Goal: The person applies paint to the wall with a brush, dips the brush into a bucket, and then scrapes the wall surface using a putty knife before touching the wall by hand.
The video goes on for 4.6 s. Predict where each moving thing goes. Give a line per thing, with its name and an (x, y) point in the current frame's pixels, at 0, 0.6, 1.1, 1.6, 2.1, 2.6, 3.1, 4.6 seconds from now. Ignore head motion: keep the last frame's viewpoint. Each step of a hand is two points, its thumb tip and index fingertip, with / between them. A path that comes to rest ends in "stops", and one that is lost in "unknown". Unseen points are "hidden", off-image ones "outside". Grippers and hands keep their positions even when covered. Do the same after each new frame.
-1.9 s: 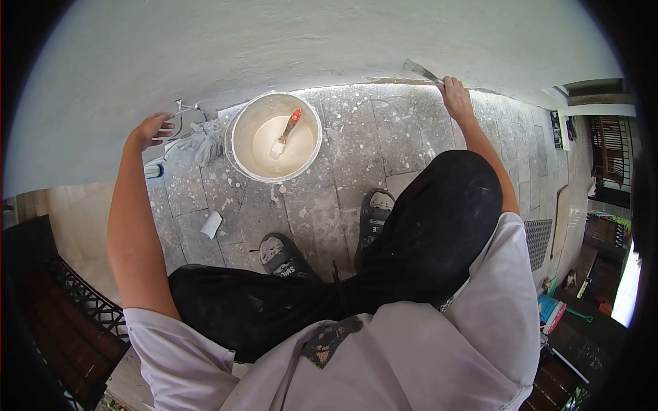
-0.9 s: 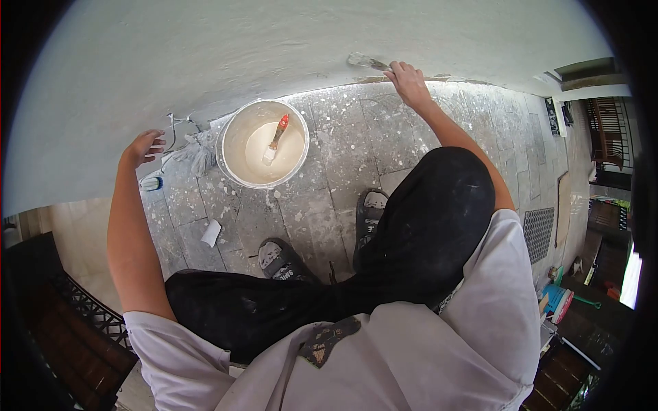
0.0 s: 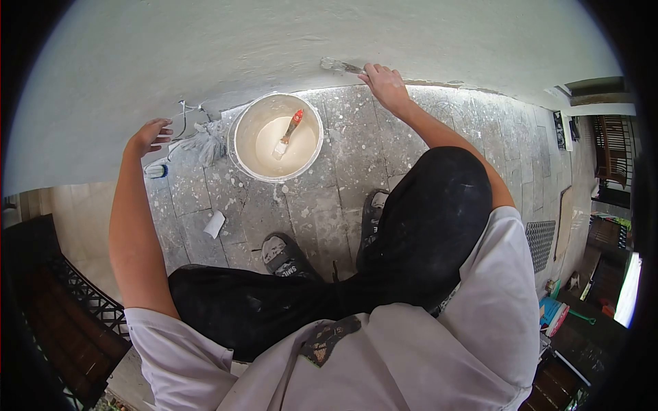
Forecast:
metal putty knife: (349, 68) (386, 70) (390, 71) (372, 74) (374, 75) (369, 75) (366, 75) (334, 60)
right hand: (362, 78)/(371, 72) (398, 81)/(407, 79) (401, 82)/(410, 81) (382, 86)/(393, 82) (382, 86)/(394, 84) (377, 85)/(388, 82) (375, 86)/(387, 83) (346, 71)/(360, 65)

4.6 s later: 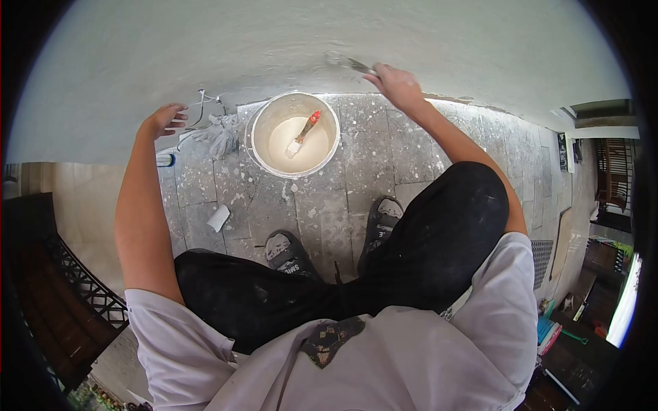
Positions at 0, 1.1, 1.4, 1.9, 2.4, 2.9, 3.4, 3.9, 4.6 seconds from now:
metal putty knife: (357, 66) (330, 77) (382, 94) (385, 87) (387, 85) (395, 87) (410, 85) (454, 98) (364, 78)
left hand: (185, 106)/(188, 109) (174, 117)/(178, 120) (181, 111)/(184, 112) (186, 106)/(190, 109) (184, 105)/(188, 108) (178, 115)/(182, 118) (187, 106)/(191, 109) (185, 108)/(190, 111) (183, 115)/(187, 119)
right hand: (367, 77)/(380, 74) (341, 88)/(353, 84) (390, 102)/(400, 99) (397, 99)/(404, 95) (397, 94)/(404, 91) (406, 99)/(415, 99) (418, 95)/(426, 96) (460, 112)/(469, 113) (383, 90)/(389, 83)

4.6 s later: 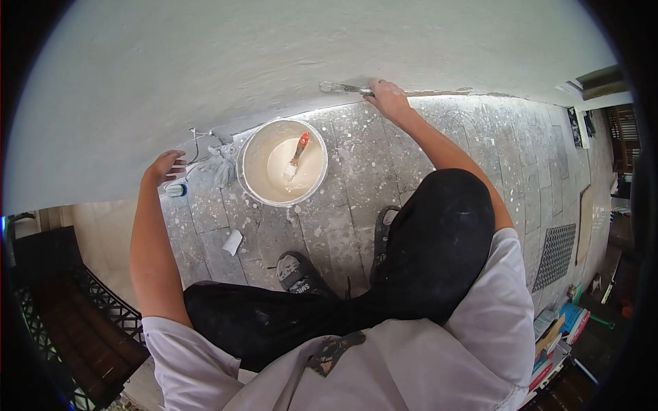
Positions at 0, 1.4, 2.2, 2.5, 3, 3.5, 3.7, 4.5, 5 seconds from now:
metal putty knife: (347, 88) (267, 105) (262, 110) (252, 109) (287, 101) (246, 113) (269, 108) (234, 115) (278, 110)
white paint bucket: (284, 162) (291, 201) stops
left hand: (180, 153)/(185, 155) (257, 194)/(268, 186) (211, 156)/(207, 152) (210, 149)/(208, 151) (205, 144)/(206, 146) (198, 152)/(200, 152) (200, 148)/(202, 148) (199, 150)/(201, 151) (206, 139)/(207, 139)
right hand: (369, 98)/(375, 89) (288, 115)/(297, 108) (281, 123)/(292, 116) (273, 119)/(283, 111) (308, 114)/(319, 106) (267, 123)/(278, 115) (288, 119)/(299, 111) (255, 122)/(264, 114) (300, 119)/(308, 111)

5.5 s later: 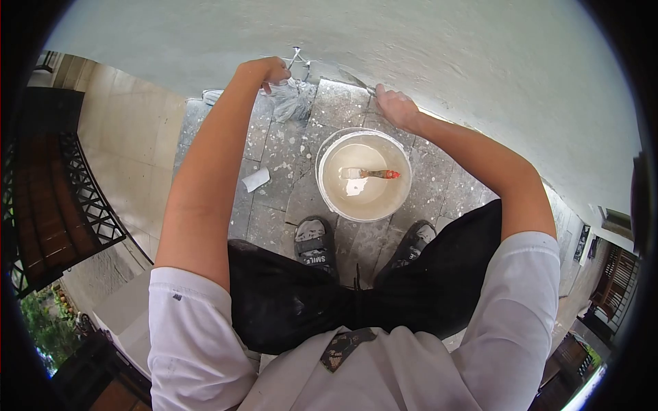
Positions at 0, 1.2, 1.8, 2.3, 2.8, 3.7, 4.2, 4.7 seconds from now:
metal putty knife: (360, 83) (407, 86) (450, 49) (477, 21) (474, 22) (477, 111) (525, 90) (463, 79)
left hand: (288, 76)/(283, 77) (321, 39)/(317, 36) (367, 21)/(371, 13) outside outside (393, 41)/(430, 23) outside outside
right hand: (381, 102)/(384, 97) (417, 101)/(426, 96) (471, 78)/(476, 74) (500, 61)/(503, 42) (496, 55)/(501, 44) (495, 118)/(492, 108) (546, 115)/(547, 113) (485, 105)/(491, 107)

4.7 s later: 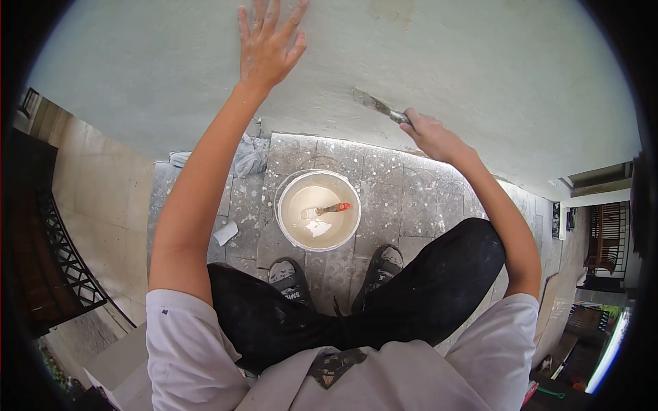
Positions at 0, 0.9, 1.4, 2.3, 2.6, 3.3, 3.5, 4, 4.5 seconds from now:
metal putty knife: (383, 109) (382, 137) (376, 128) (336, 85) (333, 86) (325, 95) (340, 100) (331, 102) (308, 103)
left hand: (303, 35)/outside (290, 129)/(283, 124) (296, 95)/(287, 97) (258, 97)/(285, 75) (257, 99)/(284, 76) (240, 91)/(253, 72) (246, 100)/(264, 79) (270, 108)/(300, 92) (260, 98)/(267, 86)
right hand: (405, 126)/(413, 125) (407, 149)/(409, 140) (394, 139)/(402, 135) (351, 105)/(363, 102) (347, 106)/(359, 100) (340, 109)/(354, 106) (354, 118)/(366, 113) (345, 119)/(358, 114) (325, 118)/(337, 112)

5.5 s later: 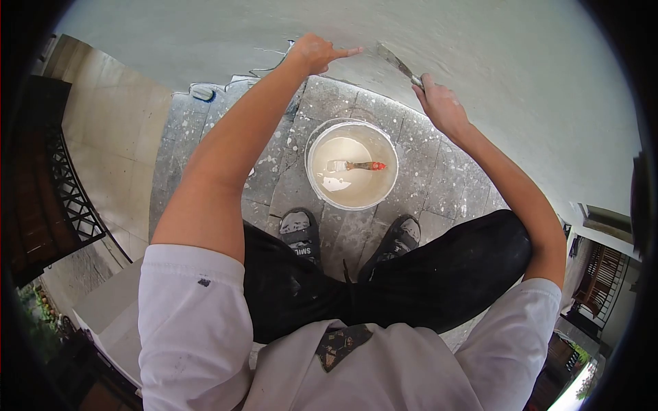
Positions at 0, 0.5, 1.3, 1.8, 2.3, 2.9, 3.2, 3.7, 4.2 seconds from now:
metal putty knife: (402, 67) (372, 61) (374, 70) (376, 71) (385, 70) (373, 68) (399, 79) (387, 75) (409, 77)
left hand: (324, 61)/(362, 49) (306, 74)/(318, 62) (293, 71)/(291, 61) (293, 66)/(292, 58) (298, 63)/(298, 57) (292, 64)/(291, 55) (299, 58)/(298, 52) (286, 62)/(285, 56) (302, 56)/(301, 50)
right hand: (416, 87)/(427, 86) (384, 77)/(395, 75) (383, 90)/(393, 89) (385, 88)/(395, 87) (393, 90)/(405, 89) (382, 86)/(393, 84) (409, 98)/(420, 98) (397, 94)/(407, 92) (419, 96)/(429, 96)

